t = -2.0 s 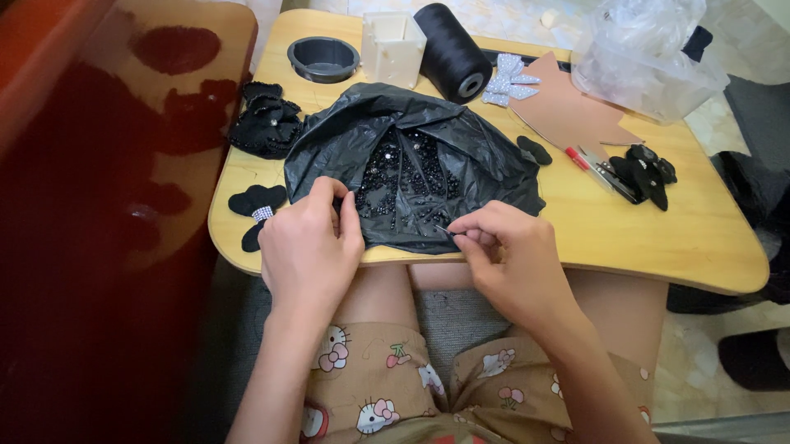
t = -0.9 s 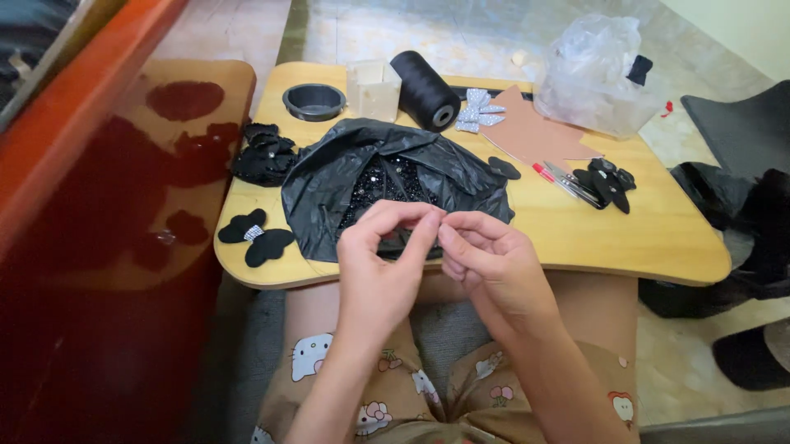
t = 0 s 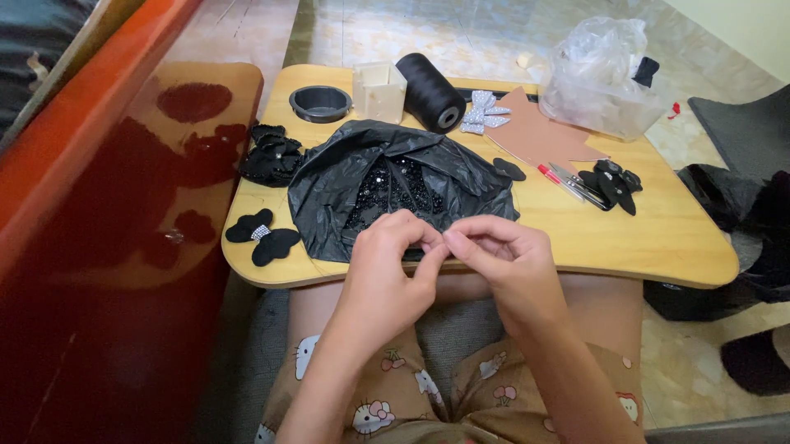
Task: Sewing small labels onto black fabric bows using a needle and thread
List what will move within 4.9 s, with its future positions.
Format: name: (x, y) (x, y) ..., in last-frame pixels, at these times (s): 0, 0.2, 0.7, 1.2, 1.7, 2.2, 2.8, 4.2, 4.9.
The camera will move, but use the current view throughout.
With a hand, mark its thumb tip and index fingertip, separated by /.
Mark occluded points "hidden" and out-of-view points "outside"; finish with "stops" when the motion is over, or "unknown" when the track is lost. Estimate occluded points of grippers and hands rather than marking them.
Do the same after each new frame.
black fabric bow with rhinestone band: (260, 233) (260, 233) (388, 300) (377, 272) (401, 285) (424, 292) (429, 279) (419, 260) (410, 256)
sewing needle with black thread: (443, 238) (482, 233) (606, 191) (585, 174) (427, 224) hidden hidden (451, 241) (455, 239)
left hand: (441, 251)/(439, 261) (450, 267)/(449, 278) (404, 266)/(407, 275) (393, 237)/(402, 248) (420, 244)/(423, 253) (430, 253)/(430, 267) (444, 278)/(442, 265) (440, 252)/(443, 248) (433, 247)/(437, 245)
right hand: (449, 238)/(451, 230) (489, 218)/(493, 207) (615, 192)/(609, 196) (595, 164)/(594, 171) (437, 218)/(429, 195) (430, 237)/(448, 274) (437, 244)/(455, 266) (457, 247)/(450, 238) (470, 241)/(466, 237)

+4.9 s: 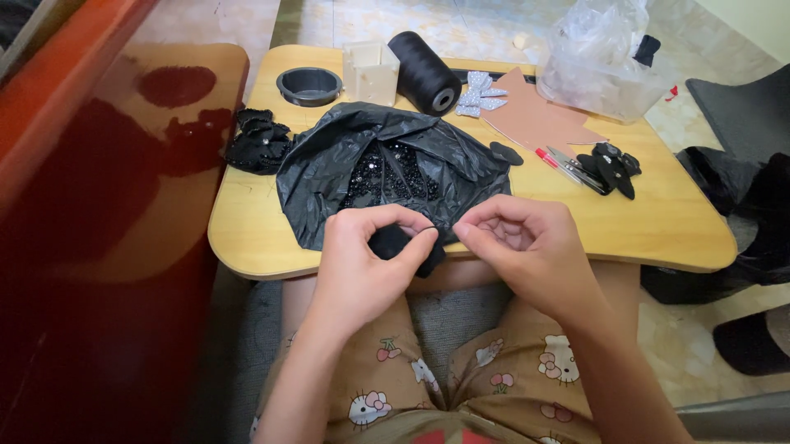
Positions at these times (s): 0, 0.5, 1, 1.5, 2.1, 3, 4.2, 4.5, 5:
black fabric bow with rhinestone band: (405, 248) (330, 228) (298, 224) (357, 230) (369, 231) (384, 234) (422, 256) (355, 236) (369, 239)
sewing needle with black thread: (452, 231) (563, 183) (492, 192) (405, 204) (412, 209) (413, 212) (491, 197) (605, 171) (531, 202)
left hand: (428, 239)/(433, 237) (351, 214)/(352, 208) (316, 208)/(314, 203) (384, 213)/(382, 200) (398, 219)/(399, 203) (398, 222)/(404, 208) (445, 244)/(454, 246) (378, 229)/(383, 211) (385, 231)/(391, 218)
right hand: (467, 232)/(462, 228) (572, 191)/(575, 194) (639, 145)/(628, 156) (429, 217)/(411, 206) (428, 228)/(416, 231) (427, 229)/(419, 236) (500, 174)/(507, 192) (616, 159)/(611, 172) (547, 186)/(535, 176)

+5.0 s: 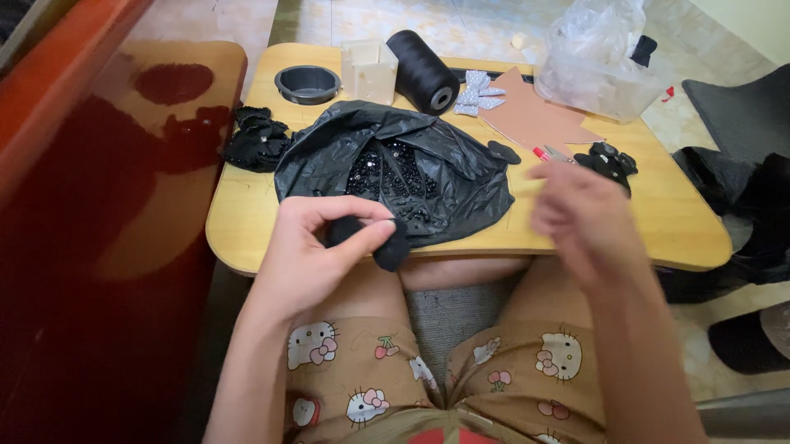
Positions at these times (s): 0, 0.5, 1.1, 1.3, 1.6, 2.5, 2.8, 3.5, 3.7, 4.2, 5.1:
black fabric bow with rhinestone band: (368, 239) (395, 258) (403, 195) (398, 196) (397, 197) (408, 207) (408, 207) (405, 204) (399, 202) (395, 206) (335, 191)
sewing needle with black thread: (530, 202) (430, 246) (439, 217) (435, 219) (433, 219) (451, 218) (451, 218) (443, 215) (439, 210) (436, 208) (604, 163)
left hand: (384, 231)/(390, 218) (415, 253)/(422, 250) (427, 215)/(434, 217) (423, 211)/(429, 216) (424, 210)/(429, 216) (439, 221)/(444, 225) (438, 219)/(445, 225) (433, 217)/(440, 226) (428, 215)/(434, 226) (410, 230)/(413, 229) (347, 210)/(374, 197)
right hand: (546, 186)/(534, 176) (440, 256)/(442, 259) (443, 215)/(444, 219) (423, 216)/(430, 223) (425, 221)/(432, 227) (461, 206)/(454, 211) (459, 205)/(454, 208) (447, 214)/(446, 208) (445, 216)/(449, 194) (462, 211)/(455, 203) (622, 166)/(606, 172)

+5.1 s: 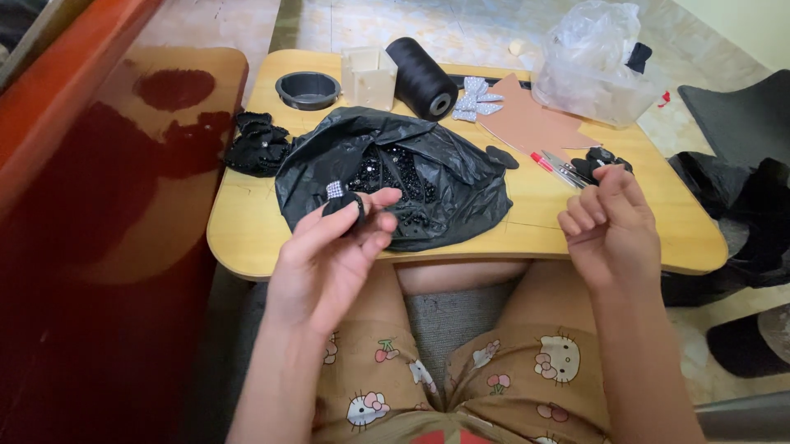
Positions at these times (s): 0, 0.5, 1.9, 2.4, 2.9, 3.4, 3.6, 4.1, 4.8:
black fabric bow with rhinestone band: (336, 192) (380, 203) (417, 228) (417, 228) (400, 211) (336, 192) (305, 187) (331, 189) (413, 236)
sewing needle with black thread: (600, 166) (487, 197) (441, 246) (440, 247) (418, 249) (493, 204) (492, 211) (470, 207) (453, 222)
left hand: (347, 211)/(374, 198) (398, 227)/(411, 226) (425, 251)/(439, 253) (424, 249)/(440, 251) (415, 228)/(427, 230) (364, 199)/(368, 193) (336, 181)/(334, 188) (365, 186)/(361, 191) (380, 199)/(405, 184)
right hand: (618, 169)/(602, 175) (500, 202)/(489, 195) (453, 236)/(448, 240) (454, 236)/(445, 238) (426, 253)/(423, 236) (515, 189)/(499, 204) (510, 190)/(494, 211) (478, 204)/(468, 207) (461, 227)/(457, 222)

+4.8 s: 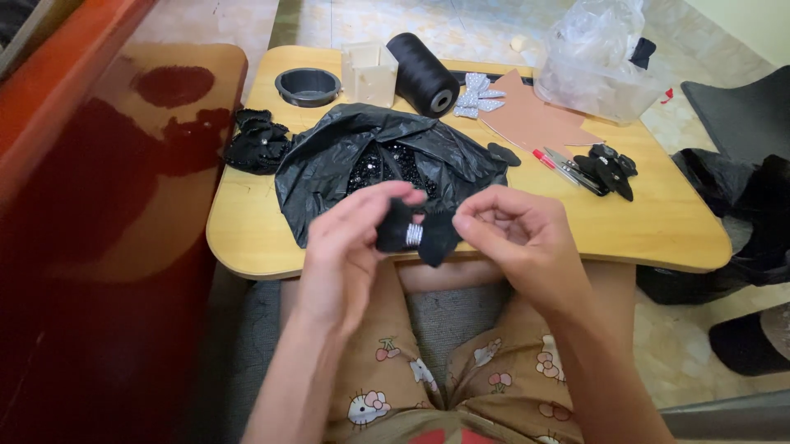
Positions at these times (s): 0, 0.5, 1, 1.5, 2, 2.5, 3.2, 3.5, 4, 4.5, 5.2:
black fabric bow with rhinestone band: (413, 234) (414, 248) (403, 244) (417, 239) (301, 217) (259, 211) (248, 216) stops
sewing needle with black thread: (454, 220) (447, 234) (451, 235) (456, 237) (478, 197) (451, 198) (395, 188) (414, 187) (394, 188) stops
left hand: (380, 197)/(405, 181) (430, 235)/(439, 234) (425, 226)/(428, 234) (432, 224)/(429, 236) (325, 201)/(326, 209) (264, 196)/(262, 202) (369, 182)/(370, 178) (373, 193)/(373, 189) stops
right hand: (462, 225)/(458, 220) (456, 237)/(449, 237) (452, 239)/(427, 249) (455, 221)/(443, 217) (490, 209)/(475, 188) (462, 188)/(447, 192) (404, 192)/(392, 190) (426, 191)/(418, 189) (405, 198)/(401, 199) (409, 200)/(403, 201) (402, 196)/(399, 197)

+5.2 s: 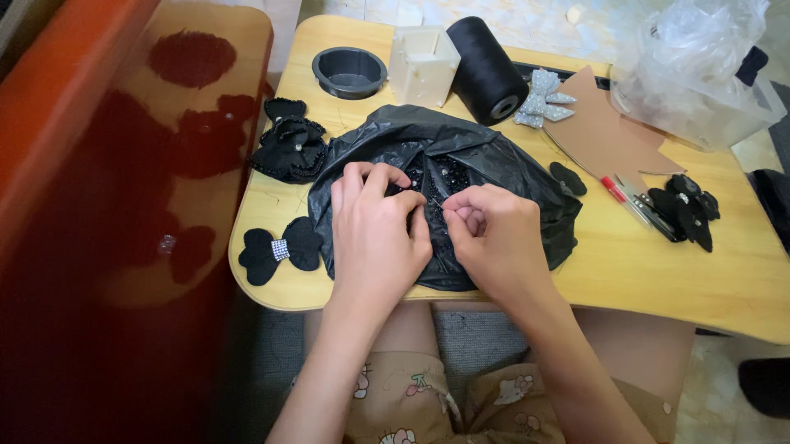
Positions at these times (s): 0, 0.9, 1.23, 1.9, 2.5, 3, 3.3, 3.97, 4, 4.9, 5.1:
sewing needle with black thread: (438, 205) (442, 193) (438, 212) (437, 205) (438, 210) (439, 207) (446, 206) (444, 204) (443, 203) (496, 233) (499, 242)
left hand: (416, 208)/(421, 208) (416, 211)/(421, 209) (418, 211)/(421, 209) (417, 209)/(420, 207) (417, 211)/(420, 208) (416, 210)/(419, 208) (416, 210)/(421, 208) (419, 209)/(421, 207) (419, 209)/(421, 207) (491, 226)/(500, 215) (489, 231)/(501, 219)
right hand: (450, 215)/(446, 217) (458, 211)/(448, 203) (453, 224)/(449, 226) (457, 218)/(436, 206) (454, 222)/(443, 217) (456, 221)/(447, 218) (461, 217)/(452, 215) (455, 215)/(448, 210) (454, 214)/(448, 209) (498, 249)/(497, 231) (506, 265)/(500, 240)

